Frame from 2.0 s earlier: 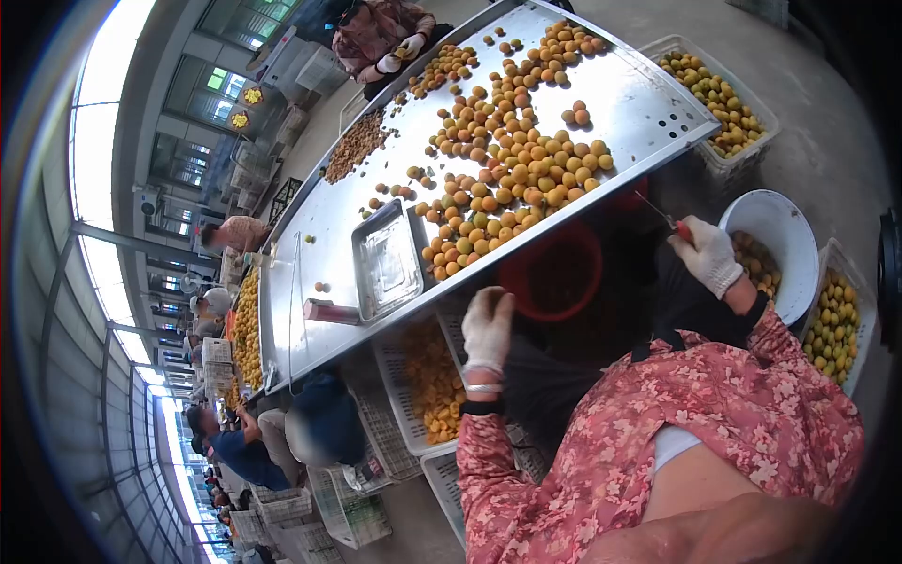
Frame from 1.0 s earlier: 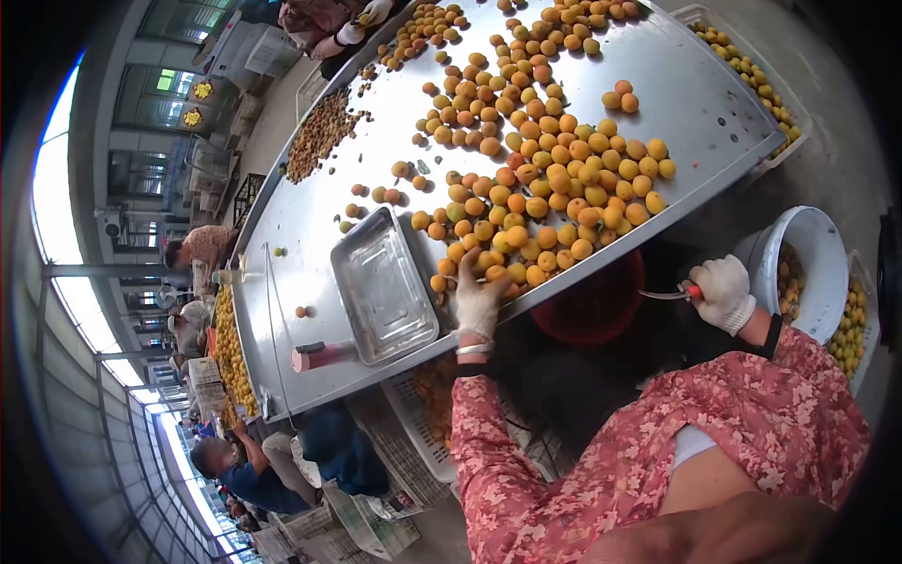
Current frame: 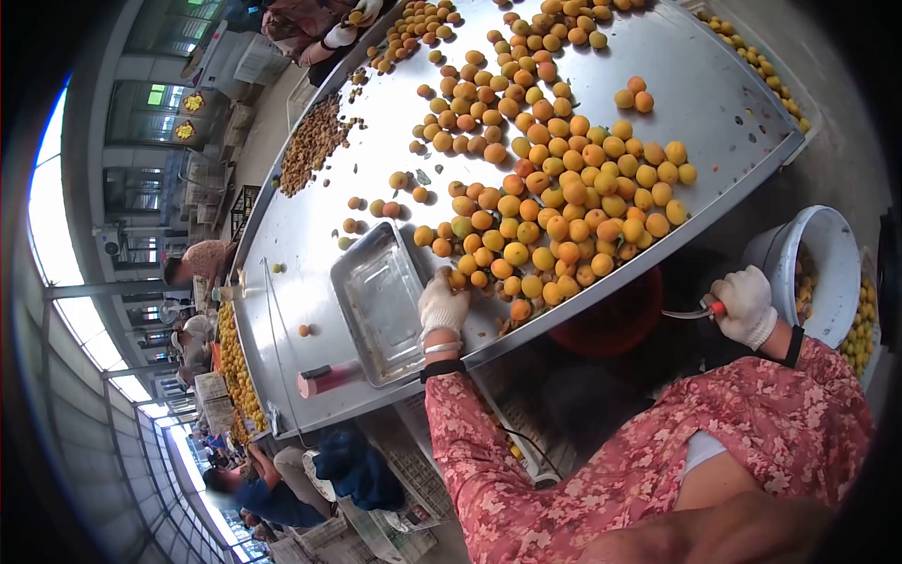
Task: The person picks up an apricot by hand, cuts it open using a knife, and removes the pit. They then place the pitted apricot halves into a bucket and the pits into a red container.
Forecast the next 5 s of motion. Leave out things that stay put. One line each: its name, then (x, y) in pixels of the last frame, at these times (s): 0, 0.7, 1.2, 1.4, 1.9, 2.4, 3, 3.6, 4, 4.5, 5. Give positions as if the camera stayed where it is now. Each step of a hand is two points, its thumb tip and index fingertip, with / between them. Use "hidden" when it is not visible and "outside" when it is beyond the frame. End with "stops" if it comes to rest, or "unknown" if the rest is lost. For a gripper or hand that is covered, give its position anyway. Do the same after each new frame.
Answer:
left hand: (464, 291)/(449, 270) (527, 233)/(503, 200) (454, 239)/(439, 229) (484, 225)/(469, 212) (574, 230)/(568, 193) (482, 178)/(468, 168) (554, 212)/(548, 204) (488, 247)/(467, 215) (496, 253)/(487, 225) (550, 221)/(542, 186) (489, 278)/(466, 253)

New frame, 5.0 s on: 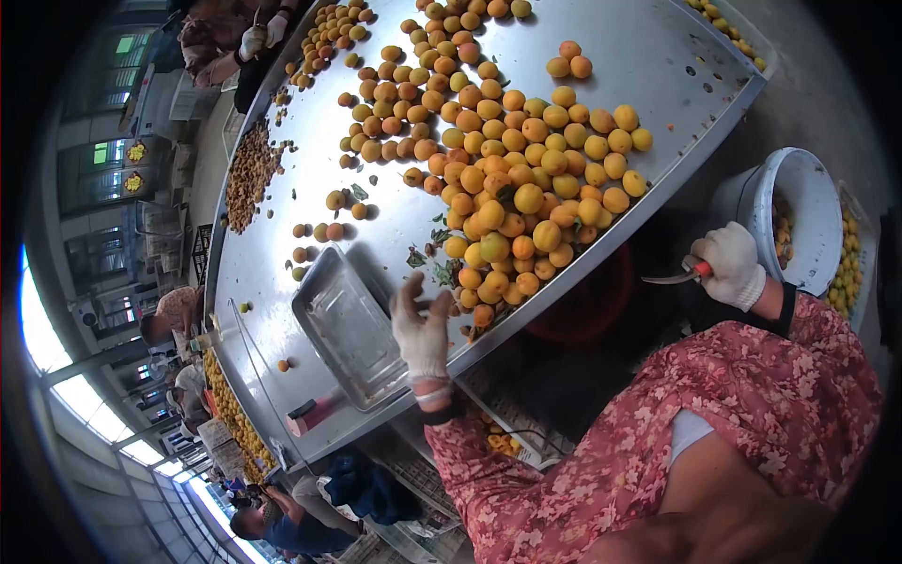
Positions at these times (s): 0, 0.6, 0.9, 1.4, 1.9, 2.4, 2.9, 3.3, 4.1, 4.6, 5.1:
red-handled curved knife: (689, 275) (682, 265) (668, 107) (543, 61) (529, 58) (558, 62) (636, 144) (583, 74) (566, 83) (554, 163) (537, 138)
handful of small yellow apricots: hidden hidden hidden hidden hidden hidden hidden hidden (453, 306) (543, 261) (544, 250)
left hand: (440, 294)/(412, 272) (482, 307)/(460, 290) (477, 303)/(460, 290) (485, 302)/(464, 286) (483, 302)/(461, 285) (486, 301)/(463, 285) (483, 302)/(461, 287) (481, 303)/(460, 288) (466, 311)/(445, 296) (552, 260)/(545, 229) (519, 255)/(526, 219)
right hand: (694, 262)/(700, 259) (688, 268)/(696, 257) (664, 134)/(668, 115) (563, 75)/(551, 63) (553, 92)/(536, 68) (578, 94)/(559, 73) (652, 169)/(648, 147) (603, 96)/(591, 77) (579, 124)/(578, 109) (563, 200)/(575, 180) (569, 140)/(550, 130)

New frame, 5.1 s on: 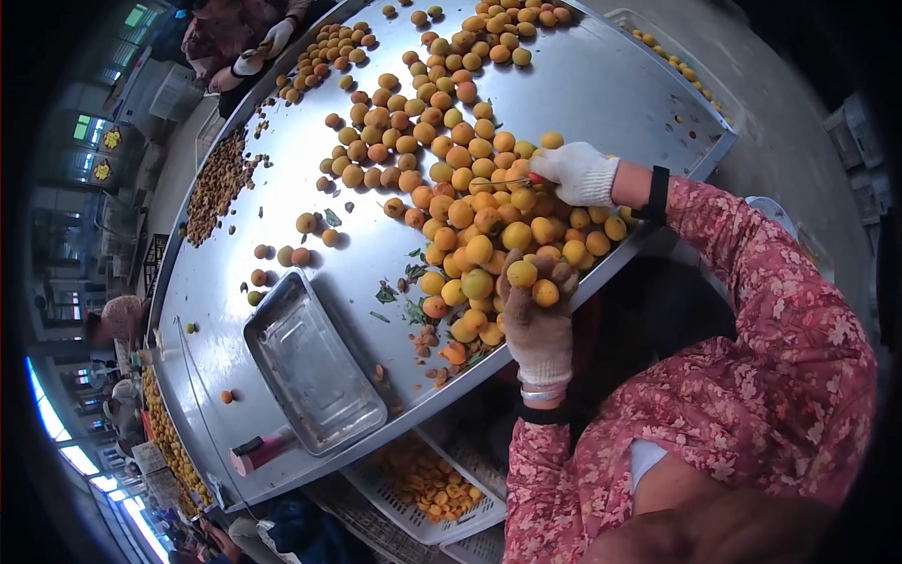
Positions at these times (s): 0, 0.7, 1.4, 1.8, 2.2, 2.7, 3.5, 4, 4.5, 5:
red-handled curved knife: (526, 179) (549, 157) (600, 229) (554, 248) (558, 273) (539, 287) (480, 215) (493, 163) (499, 198) (485, 182)
handful of small yellow apricots: (534, 283) (535, 305) (594, 329) (578, 331) (605, 341) (609, 348) (550, 329) (530, 306) stops
left hand: (511, 286)/(516, 253) (507, 304)/(537, 271) (567, 313)/(600, 299) (533, 316)/(579, 304) (582, 320)/(614, 313) (587, 325)/(620, 323) (526, 317)/(550, 298) (505, 292)/(520, 266) (511, 286)/(530, 257) (505, 280)/(528, 244)
right hand: (556, 184)/(539, 173) (555, 184)/(552, 158) (596, 259)/(594, 241) (552, 268)/(544, 242) (565, 291)/(554, 272) (553, 303)/(542, 288) (496, 228)/(482, 201) (507, 191)/(495, 197) (510, 224)/(502, 210) (486, 211)/(491, 189)

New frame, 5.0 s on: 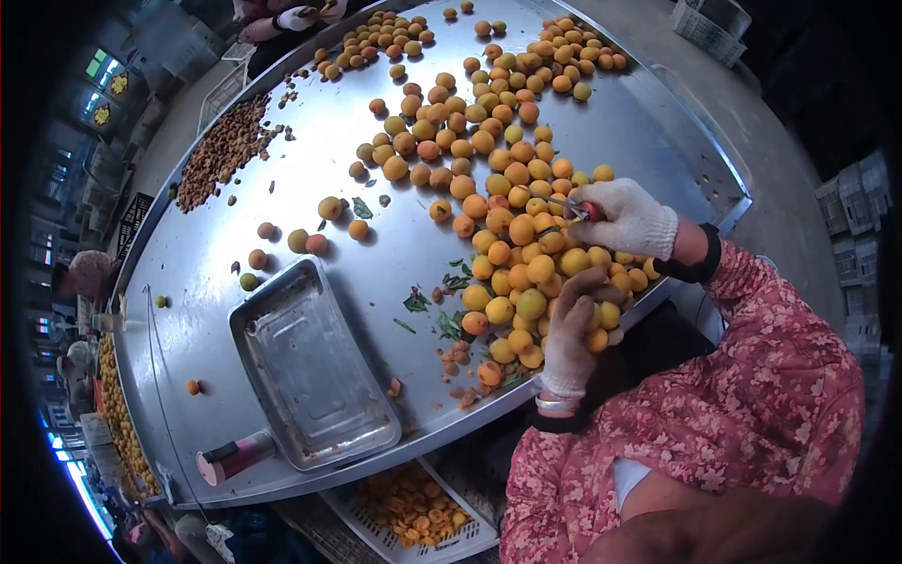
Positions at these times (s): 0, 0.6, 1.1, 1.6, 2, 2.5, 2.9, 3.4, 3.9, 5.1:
red-handled curved knife: (576, 209) (489, 265) (512, 199) (578, 231) (603, 187) (509, 198) (504, 184) (548, 186) (609, 284) (631, 189)
handful of small yellow apricots: (602, 324) (600, 330) (595, 339) (601, 327) (611, 319) (613, 314) (611, 317) (611, 313) (615, 333) (599, 302)
red-orange apricot: hidden hidden hidden hidden hidden hidden hidden (538, 206) (591, 283) (568, 276)
left hand: (588, 303)/(600, 273) (590, 307)/(606, 282) (578, 315)/(597, 289) (590, 305)/(607, 288) (596, 298)/(616, 280) (597, 296)/(615, 275) (599, 298)/(616, 275) (597, 294)/(602, 259) (610, 304)/(590, 280) (593, 287)/(585, 251)
right hand: (576, 235)/(579, 216) (512, 252)/(505, 248) (511, 228)/(530, 236) (581, 257)/(574, 232) (596, 218)/(590, 198) (524, 204)/(505, 204) (519, 195)/(503, 186) (550, 215)/(545, 199) (611, 312)/(593, 277) (617, 215)/(606, 201)

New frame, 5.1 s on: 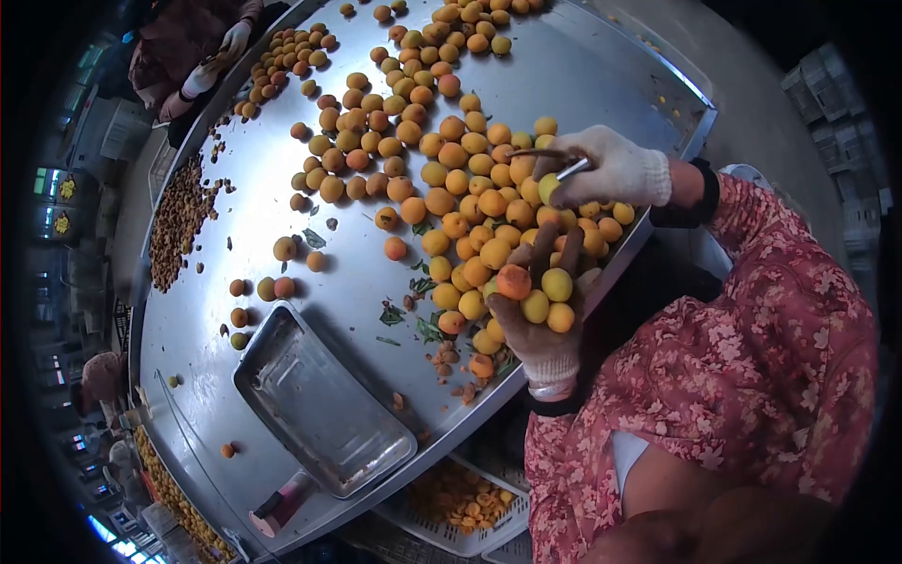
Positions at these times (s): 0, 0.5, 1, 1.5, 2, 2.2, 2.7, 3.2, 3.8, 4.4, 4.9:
red-handled curved knife: (567, 165) (702, 228) (806, 221) (803, 226) (749, 260) (725, 282) (693, 267) (650, 329) (679, 383) (659, 450) (658, 436)
yellow-orange apricot: hidden hidden hidden hidden hidden hidden hidden hidden (585, 440) (643, 460) (654, 456)
handful of small yellow apricots: (551, 302) (651, 307) (707, 264) hidden hidden hidden hidden hidden hidden hidden hidden
red-orange apricot: (513, 282) (630, 282) (708, 238) hidden hidden hidden hidden hidden hidden hidden hidden
yellow-green apricot: (551, 189) (668, 272) (718, 254) hidden hidden hidden hidden hidden hidden hidden hidden
left hand: (540, 290)/(528, 247) (683, 289)/(642, 261) (720, 261)/(706, 239) (713, 252)/(715, 248) (723, 311)/(719, 294) (701, 327)/(698, 315) (574, 316)/(560, 305) (527, 299)/(503, 289) (567, 464)/(581, 423) (643, 477)/(627, 444) (660, 464)/(647, 442)
right hand: (554, 201)/(542, 183) (699, 254)/(688, 217) (802, 224)/(794, 220) (800, 229)/(792, 224) (762, 289)/(748, 286) (746, 316)/(722, 316) (689, 279)/(678, 286) (642, 338)/(637, 341) (677, 406)/(663, 402) (667, 459)/(663, 447) (665, 447)/(661, 438)

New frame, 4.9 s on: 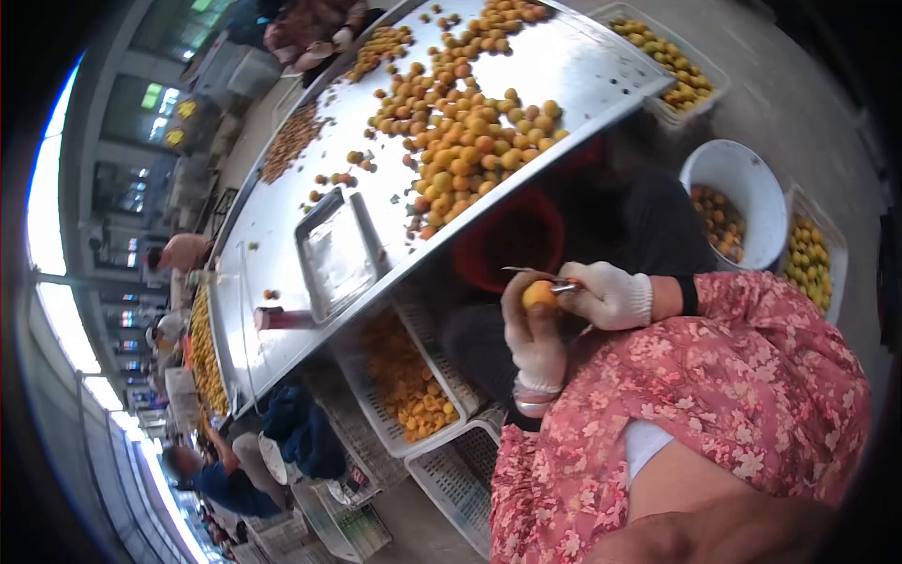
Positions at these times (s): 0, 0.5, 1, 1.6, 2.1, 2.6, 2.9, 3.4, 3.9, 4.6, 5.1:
red-handled curved knife: (552, 279) (551, 242) (536, 253) (566, 244) (569, 252) (567, 254) (574, 255) (574, 252) (572, 252) (568, 247) (566, 246)
yellow-orange apricot: (538, 296) (534, 274) (488, 257) (520, 236) (535, 236) (537, 235) (546, 237) stops
left hand: (539, 300)/(534, 276) (537, 275)/(522, 255) (481, 272)/(481, 237) (505, 254)/(503, 215) (534, 248)/(517, 212) (515, 246)/(525, 208) (517, 246)/(543, 205) (520, 243)/(535, 209) (522, 241)/(554, 211) (518, 241)/(558, 213) (550, 238)/(539, 214)
right hand: (563, 299)/(564, 294) (560, 260)/(552, 271) (551, 264)/(558, 291) (575, 270)/(580, 263) (574, 277)/(572, 266) (573, 278)/(567, 260) (576, 276)/(572, 257) (575, 272)/(574, 261) (575, 272)/(570, 260) (575, 272)/(567, 259) (576, 267)/(581, 253)

